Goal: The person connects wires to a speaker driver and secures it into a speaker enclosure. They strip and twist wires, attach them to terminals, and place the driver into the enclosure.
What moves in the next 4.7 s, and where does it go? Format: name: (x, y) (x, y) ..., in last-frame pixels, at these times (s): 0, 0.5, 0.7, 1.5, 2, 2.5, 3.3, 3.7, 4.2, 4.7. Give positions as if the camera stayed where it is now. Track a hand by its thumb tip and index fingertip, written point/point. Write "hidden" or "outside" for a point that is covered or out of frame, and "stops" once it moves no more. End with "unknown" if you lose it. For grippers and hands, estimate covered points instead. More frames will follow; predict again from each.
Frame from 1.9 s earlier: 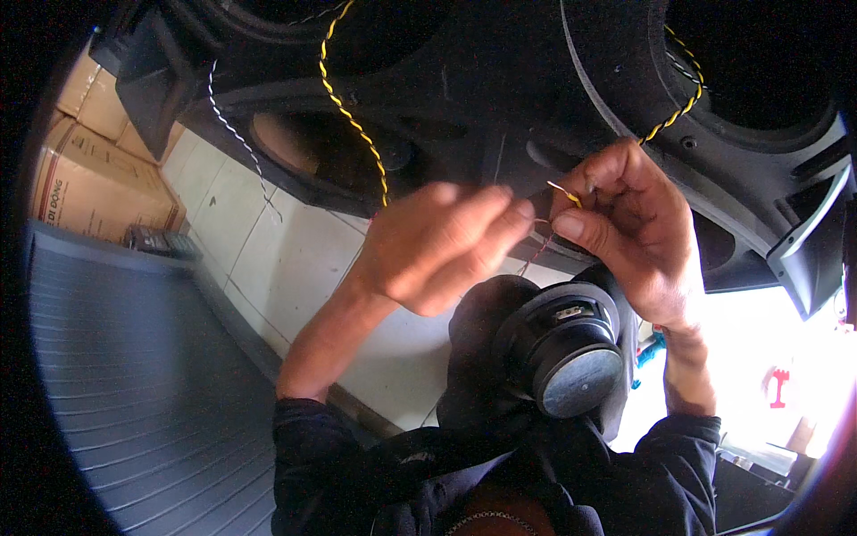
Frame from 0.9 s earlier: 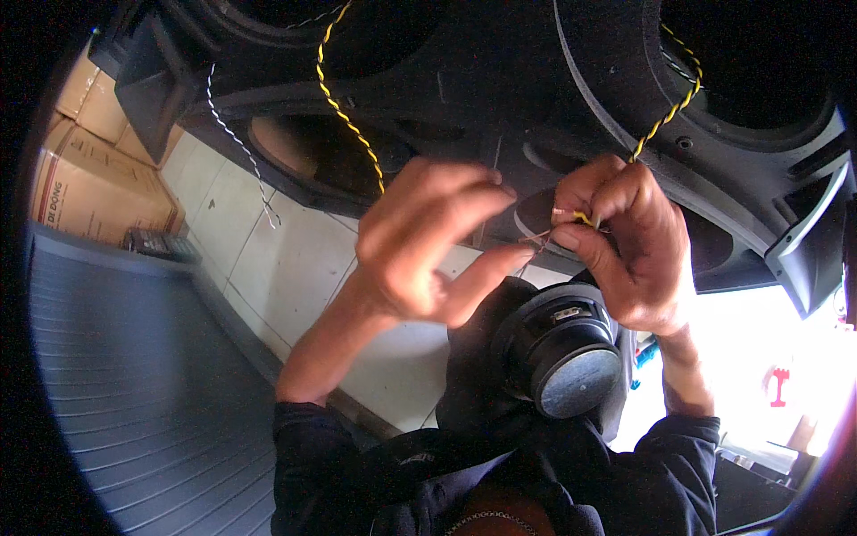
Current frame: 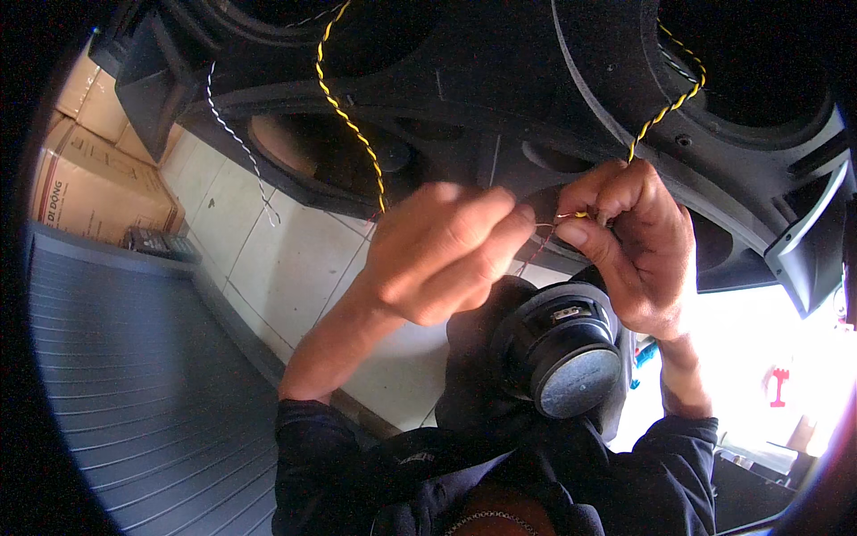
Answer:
yellow and black twisted wire: (656, 119) (669, 142) (666, 138) (674, 187) (678, 198) (693, 203) (706, 222) (694, 234) (695, 238) (676, 197)
left hand: (503, 225)/(519, 219) (527, 238)/(529, 235) (525, 227)/(525, 221) (532, 321)/(532, 302) (536, 346)/(537, 324) (545, 320)/(538, 313) (584, 373)/(587, 355) (590, 374)/(596, 362) (592, 364)/(592, 351) (570, 281)/(562, 276)
right hand: (566, 230)/(595, 225) (575, 230)/(597, 258) (572, 229)/(599, 241) (609, 301)/(618, 299) (618, 296)/(626, 296) (634, 286)/(644, 288) (676, 272)/(689, 281) (654, 262)/(673, 281) (664, 279)/(678, 292) (611, 288)/(621, 286)

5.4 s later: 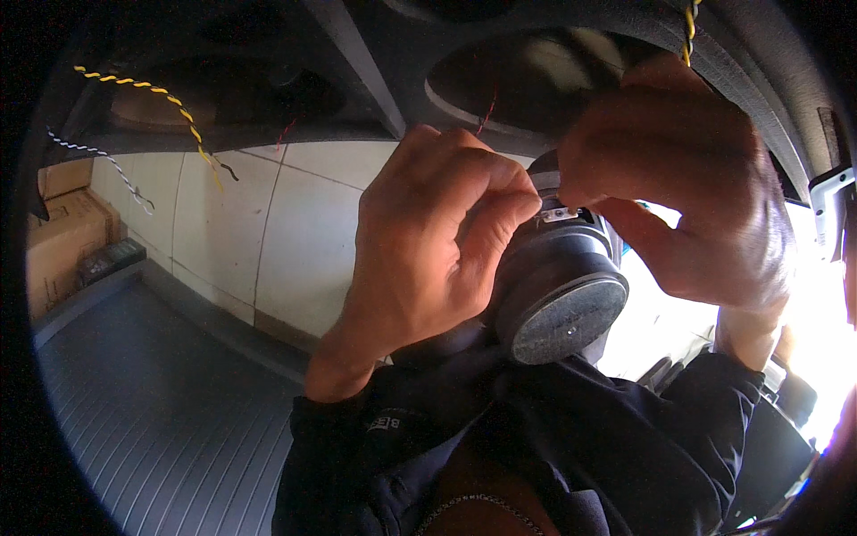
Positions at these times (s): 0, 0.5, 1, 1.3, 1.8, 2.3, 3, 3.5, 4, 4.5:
yellow and black twisted wire: (690, 32) (682, 52) (676, 58) (663, 58) (630, 51) (617, 71) (600, 80) (615, 87) (626, 91) (604, 85)
left hand: (527, 198)/(516, 189) (508, 226)/(500, 217) (516, 234)/(509, 225) (517, 234)/(501, 219) (513, 228)/(502, 202) (520, 248)/(504, 233) (516, 255)/(507, 221) (497, 214)/(504, 203) (502, 251)/(514, 234) (495, 258)/(485, 227)
right hand: (587, 181)/(589, 188) (590, 191)/(591, 199) (581, 204)/(579, 209) (573, 216)/(568, 208) (567, 231)/(554, 206) (580, 248)/(568, 220) (577, 241)/(563, 195) (571, 246)/(566, 204) (569, 262)/(576, 208) (582, 261)/(563, 212)

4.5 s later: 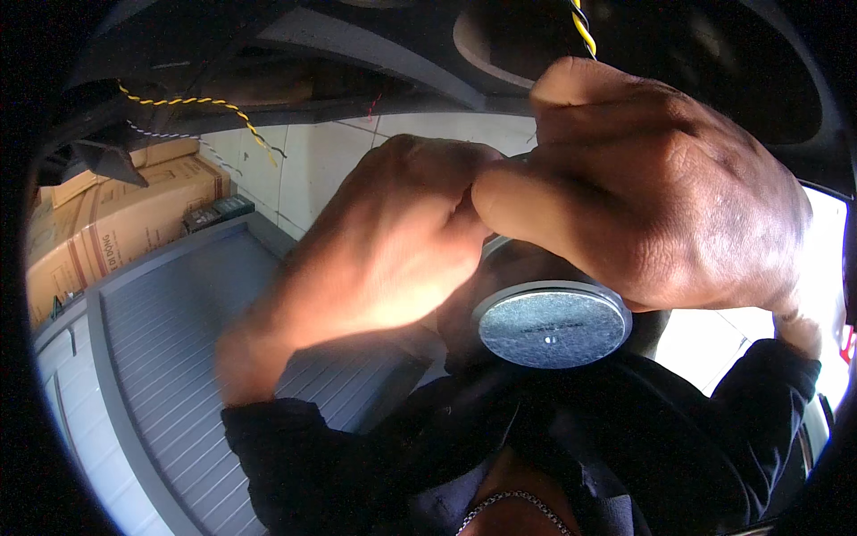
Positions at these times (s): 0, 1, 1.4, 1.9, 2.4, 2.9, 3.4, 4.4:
yellow and black twisted wire: (583, 28) (570, 36) (598, 21) (531, 58) (490, 44) (411, 20) (388, 18) (399, 37)
left hand: (477, 229)/(477, 198) (485, 213)/(494, 191) (509, 198)/(504, 200) (524, 190)/(544, 164) (506, 196)/(528, 174) (552, 184)/(559, 164) (512, 183)/(539, 161) (522, 204)/(544, 193)
right hand: (559, 243)/(505, 181) (537, 253)/(496, 199) (554, 246)/(539, 205) (632, 212)/(634, 169) (612, 199)/(623, 147) (620, 185)/(625, 149) (603, 178)/(607, 131) (603, 216)/(595, 124)

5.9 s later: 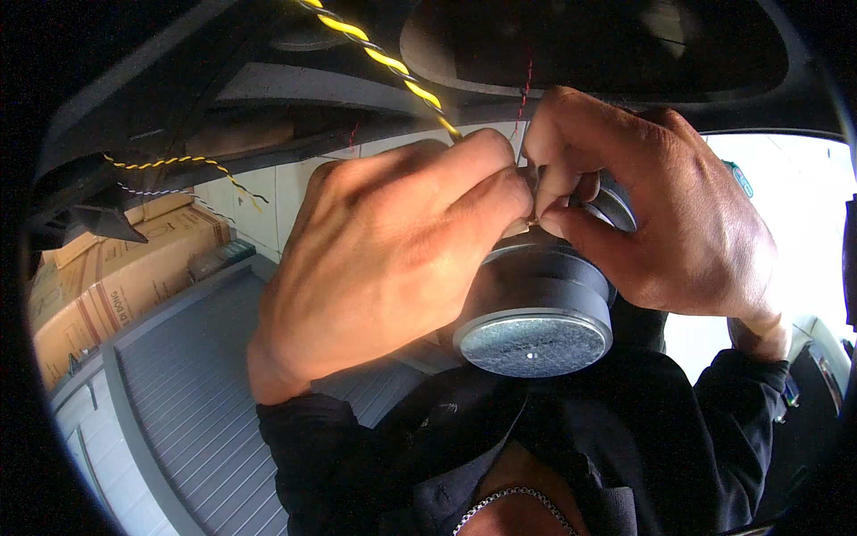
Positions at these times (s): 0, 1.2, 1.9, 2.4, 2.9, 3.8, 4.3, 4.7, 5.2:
yellow and black twisted wire: (388, 62) (466, 74) (471, 73) (463, 75) (449, 86) (471, 85) (453, 92) stops
left hand: (499, 221)/(508, 206) (515, 220)/(514, 209) (499, 236)/(512, 202) (498, 229)/(499, 222) (500, 227)/(516, 211) (506, 237)/(506, 224) (472, 238)/(490, 218) (486, 230)/(497, 214) (480, 226)/(497, 213)
right hand: (575, 208)/(564, 175) (553, 221)/(544, 167) (564, 187)/(512, 119) (566, 224)/(542, 133) (557, 219)/(549, 184) (553, 223)/(543, 159) (558, 210)/(535, 132) (530, 202)/(528, 143) (556, 224)/(557, 222)

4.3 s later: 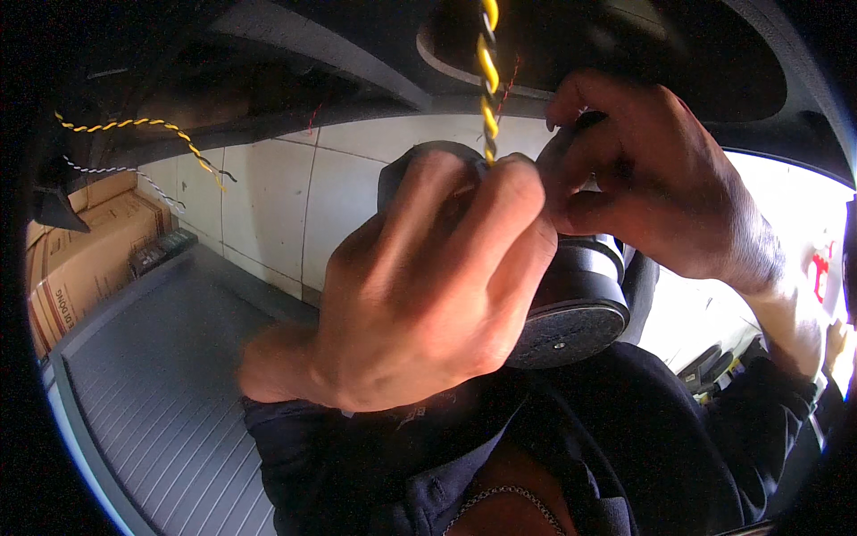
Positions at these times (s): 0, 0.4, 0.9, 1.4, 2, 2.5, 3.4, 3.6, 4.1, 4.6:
yellow and black twisted wire: (489, 78) (499, 71) (497, 76) (493, 75) (514, 68) (533, 60) (523, 57) (519, 55) (514, 49) (499, 42)
left hand: (493, 237)/(519, 218) (502, 228)/(525, 214) (499, 225)/(525, 212) (511, 232)/(518, 212) (503, 230)/(539, 205) (489, 220)/(521, 195) (507, 219)/(525, 187) (518, 218)/(540, 190) (510, 223)/(527, 195) (491, 217)/(512, 185)
right hand: (574, 214)/(562, 134) (556, 204)/(573, 146) (579, 229)/(592, 228) (563, 213)/(568, 191) (562, 202)/(552, 162) (534, 200)/(527, 164) (580, 215)/(589, 203) (597, 232)/(612, 218) (602, 231)/(606, 229) (573, 193)/(527, 183)

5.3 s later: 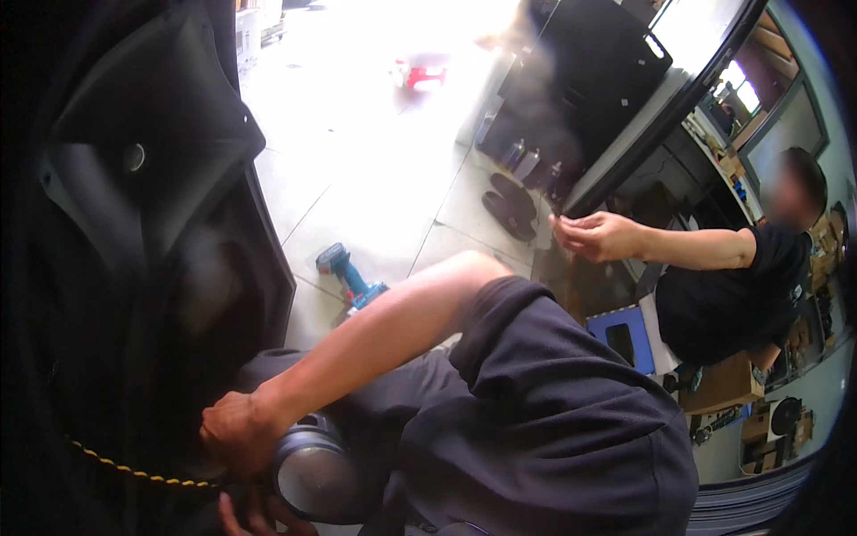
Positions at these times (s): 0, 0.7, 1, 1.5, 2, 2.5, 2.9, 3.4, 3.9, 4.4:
round black speaker driver: (311, 469) (302, 467) (296, 471) (293, 475) (292, 479) (287, 479) (272, 478) (271, 482) (243, 474) (182, 520)
yellow and black twisted wire: (139, 474) (139, 476) (142, 487) (133, 488) (131, 493) (128, 500) hidden hidden hidden hidden
long dark screwdriver bit: (553, 210) (546, 220) (543, 224) (537, 233) (495, 245) (471, 235) (434, 241) (346, 236) hidden hidden
left hand: (264, 496)/(253, 493) (339, 484)/(300, 491) (331, 493)/(288, 496) (332, 496)/(288, 500) (335, 498)/(286, 503) (330, 499)/(277, 504) (323, 496)/(269, 507) (337, 499)/(282, 521) (330, 489)/(259, 515) unknown
right hand: (247, 467)/(245, 453) (518, 270)/(532, 233) (548, 228)/(548, 223) (537, 226)/(510, 203) (497, 242)/(459, 198) (478, 225)/(430, 183) (449, 236)/(395, 182) (361, 225)/(303, 178) (268, 340)/(256, 349) (306, 463)/(186, 392)

